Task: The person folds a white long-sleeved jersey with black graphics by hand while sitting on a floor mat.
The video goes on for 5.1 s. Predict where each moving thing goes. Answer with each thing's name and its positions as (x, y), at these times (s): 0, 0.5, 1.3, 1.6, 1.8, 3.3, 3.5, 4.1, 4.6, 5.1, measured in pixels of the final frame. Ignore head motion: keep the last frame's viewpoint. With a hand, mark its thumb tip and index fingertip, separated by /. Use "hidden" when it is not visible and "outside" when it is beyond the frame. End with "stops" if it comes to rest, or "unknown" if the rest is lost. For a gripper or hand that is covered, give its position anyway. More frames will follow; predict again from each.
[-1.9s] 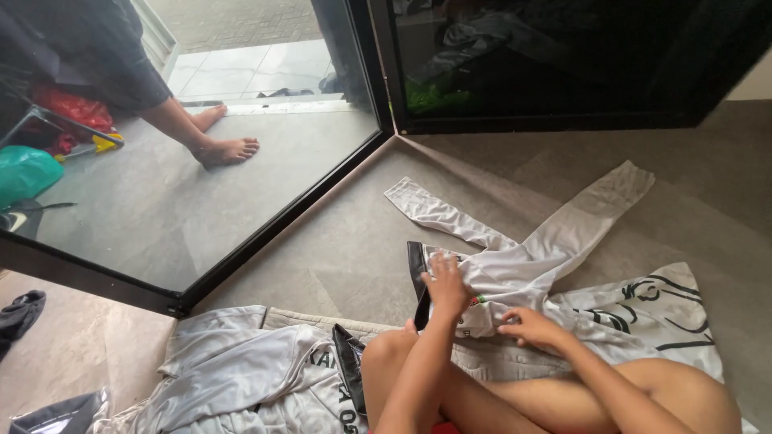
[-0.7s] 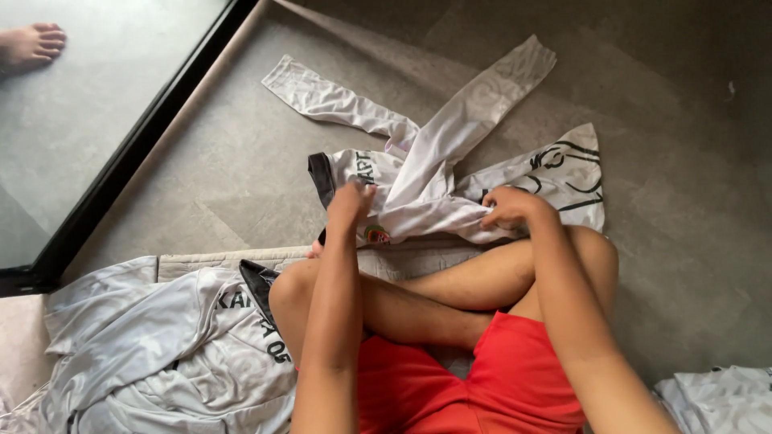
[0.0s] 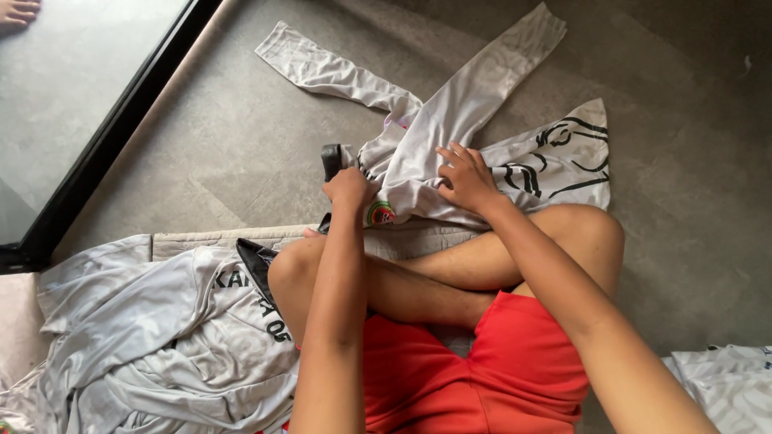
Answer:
white long-sleeved jersey with black graphics: (458, 178) (451, 185) (455, 171) (452, 166) (455, 168) (454, 172) (454, 166) (450, 168) (439, 66) (451, 76)
left hand: (360, 183)/(361, 188) (373, 147)/(375, 139) (380, 136)/(374, 134) (391, 132)/(383, 134) (399, 132)/(389, 137) (358, 144)/(334, 151) (364, 148)/(349, 148) (346, 118)/(339, 111) (332, 41)/(310, 15) (353, 131)/(353, 140)
right hand: (441, 186)/(446, 178) (443, 161)/(447, 154) (400, 119)/(414, 121) (407, 132)/(415, 130) (425, 149)/(431, 148) (548, 153)/(545, 132) (556, 139)/(566, 109) (546, 108)/(540, 103) (495, 51)/(506, 26) (441, 167)/(440, 159)

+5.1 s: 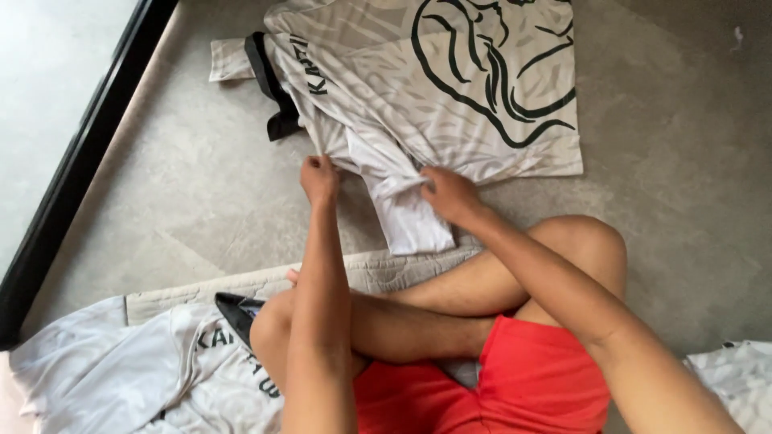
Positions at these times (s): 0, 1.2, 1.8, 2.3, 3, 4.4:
white long-sleeved jersey with black graphics: (422, 84) (408, 103) (400, 109) (398, 106) (409, 119) (412, 117)
left hand: (325, 155)/(326, 164) (327, 166)/(333, 175) (321, 191)/(298, 177) (408, 207)/(405, 202) (435, 228)/(436, 224) (330, 196)/(307, 181)
right hand: (424, 186)/(421, 176) (377, 247)/(372, 238) (539, 166)/(551, 152) (537, 157)/(543, 145) (560, 168)/(559, 167) (535, 175)/(546, 156)

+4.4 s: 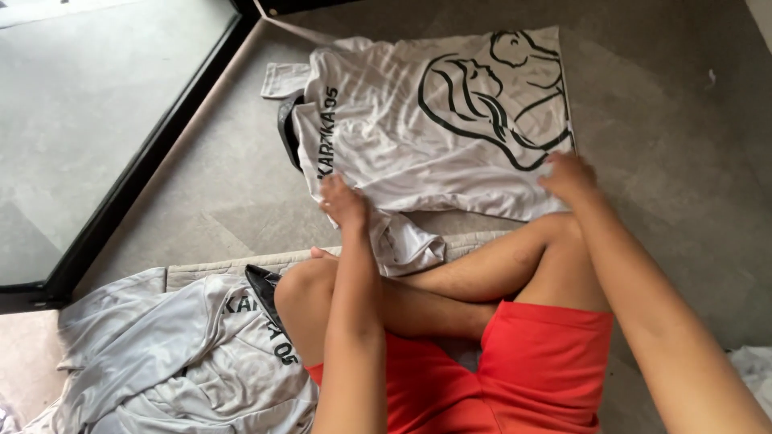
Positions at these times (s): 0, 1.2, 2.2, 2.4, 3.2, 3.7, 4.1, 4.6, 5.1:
white long-sleeved jersey with black graphics: (432, 127) (424, 147) (438, 136) (433, 138) (421, 96) (423, 90) (424, 112) (423, 99) (418, 115)
left hand: (356, 191)/(338, 176) (382, 203)/(375, 198) (388, 133)/(364, 113) (394, 129)/(374, 109) (381, 70)/(355, 55) (376, 138)/(362, 116) (354, 195)/(340, 202) (320, 197)/(305, 204) (340, 193)/(327, 186)
right hand: (536, 181)/(546, 167) (440, 202)/(443, 201) (503, 131)/(523, 109) (500, 114)/(521, 92) (488, 61)/(506, 39) (417, 201)/(424, 191) (404, 254)/(408, 240) (384, 263)/(392, 269) (369, 239)/(370, 222)

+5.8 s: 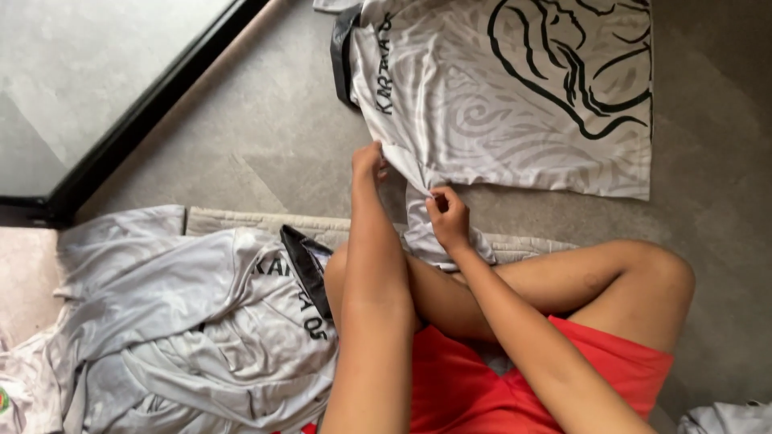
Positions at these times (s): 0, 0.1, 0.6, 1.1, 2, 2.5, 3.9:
white long-sleeved jersey with black graphics: (492, 82) (493, 74) (493, 79) (493, 73) (528, 68) (513, 73) (487, 103)
left hand: (381, 140)/(381, 145) (374, 138)/(373, 142) (366, 147)/(363, 152) (369, 153)/(350, 161) (450, 168)/(444, 146) (457, 187)/(446, 175) (369, 152)/(368, 159)
right hand: (430, 192)/(431, 188) (431, 198)/(431, 192) (457, 196)/(455, 185) (638, 187)/(645, 183) (655, 186)/(650, 189) (652, 182)/(659, 181) (437, 235)/(436, 224)

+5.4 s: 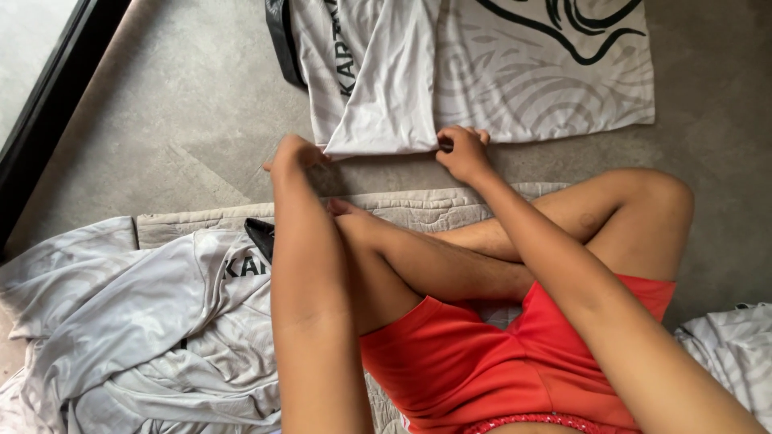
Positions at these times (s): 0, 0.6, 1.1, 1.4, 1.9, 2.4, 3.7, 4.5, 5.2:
white long-sleeved jersey with black graphics: (458, 42) (461, 38) (474, 20) (478, 12) (479, 12) (504, 38) (460, 32) (462, 40) (456, 22)
left hand: (327, 160)/(313, 156) (372, 122)/(366, 117) (401, 130)/(392, 110) (441, 158)/(445, 141) (428, 160)/(427, 147) (434, 162)/(430, 135) (319, 141)/(304, 150) (395, 135)/(382, 120) (410, 138)/(388, 119)
right hand: (439, 153)/(437, 137) (430, 114)/(440, 97) (561, 139)/(557, 122) (636, 124)/(645, 123) (647, 117)/(651, 119) (662, 107)/(674, 93) (412, 172)/(421, 154) (436, 101)/(439, 90) outside

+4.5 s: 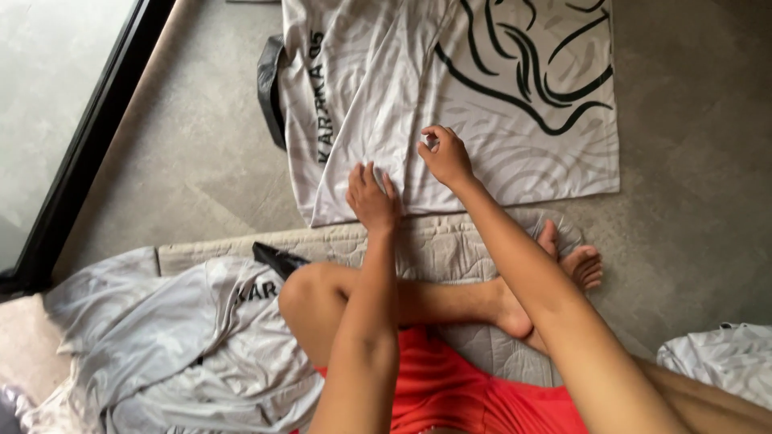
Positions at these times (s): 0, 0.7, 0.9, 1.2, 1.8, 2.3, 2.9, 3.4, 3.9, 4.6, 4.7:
white long-sleeved jersey with black graphics: (440, 90) (436, 71) (436, 66) (436, 63) (438, 64) (437, 67) (452, 79) (449, 79) (448, 78) (445, 84) (445, 83)
left hand: (383, 176)/(371, 163) (398, 176)/(377, 160) (397, 173)/(377, 157) (395, 171)/(375, 154) (396, 174)/(373, 157) (399, 171)/(377, 153) (403, 176)/(380, 162) (378, 177)/(372, 152) (373, 179)/(371, 177) (410, 218)/(409, 215) (412, 219)/(411, 217)
right hand: (419, 144)/(423, 133) (444, 2)/(449, 6) outside outside outside (465, 40)/(462, 31) (553, 127)/(557, 123) (535, 140)/(539, 145) (561, 159)/(566, 158) (590, 179)/(587, 180) (591, 180)/(589, 180)

